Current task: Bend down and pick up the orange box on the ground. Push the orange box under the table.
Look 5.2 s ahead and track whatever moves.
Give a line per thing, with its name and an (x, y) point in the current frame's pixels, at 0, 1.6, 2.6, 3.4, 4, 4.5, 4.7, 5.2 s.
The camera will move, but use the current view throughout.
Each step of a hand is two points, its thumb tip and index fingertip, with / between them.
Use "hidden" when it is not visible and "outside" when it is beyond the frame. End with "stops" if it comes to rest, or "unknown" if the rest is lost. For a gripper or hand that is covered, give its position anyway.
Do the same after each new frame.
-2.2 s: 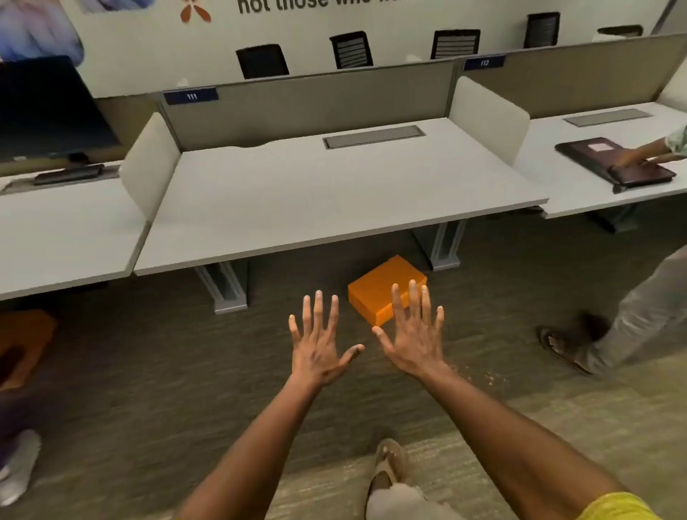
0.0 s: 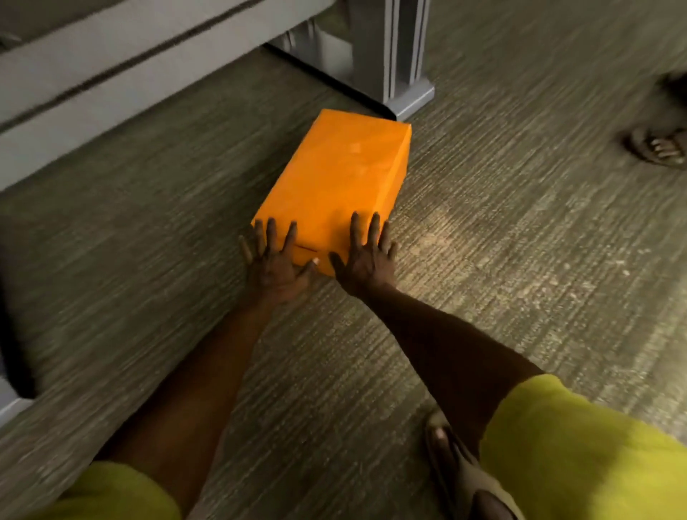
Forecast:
orange box: (337, 184) (152, 288) (82, 365) (24, 383) (2, 373) outside outside (2, 400)
left hand: (315, 263)/(291, 225) (133, 349)/(127, 355) (121, 438)/(78, 405) (100, 438)/(45, 408) (55, 454)/(6, 406) (33, 477)/outside (32, 480)/outside (20, 505)/(2, 451)
right hand: (331, 256)/(358, 218) (216, 312)/(239, 278) (170, 405)/(148, 351) (143, 403)/(77, 381) (114, 399)/(34, 388) (97, 420)/(37, 391) (98, 424)/(33, 394) (122, 436)/(55, 411)

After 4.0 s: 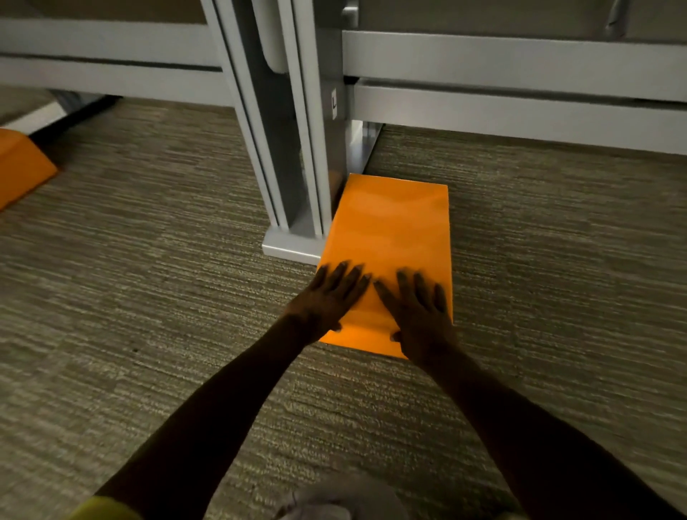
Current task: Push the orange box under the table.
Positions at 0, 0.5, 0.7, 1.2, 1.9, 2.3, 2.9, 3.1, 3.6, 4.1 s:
orange box: (391, 255) (381, 257) (380, 260) (375, 272) (378, 262) stops
left hand: (334, 327)/(362, 273) (312, 325)/(344, 277) (311, 327)/(343, 280) (298, 336)/(332, 297) (312, 313)/(344, 280) (313, 322)/(346, 277) (314, 312)/(348, 271) (317, 314)/(348, 272) (318, 301)/(345, 277) (347, 317)/(359, 270)
right hand: (396, 338)/(382, 280) (377, 339)/(379, 282) (376, 343)/(378, 283) (376, 369)/(373, 307) (380, 350)/(378, 282) (377, 337)/(384, 284) (384, 324)/(386, 282) (385, 327)/(392, 284) (413, 327)/(390, 291) (403, 351)/(410, 293)

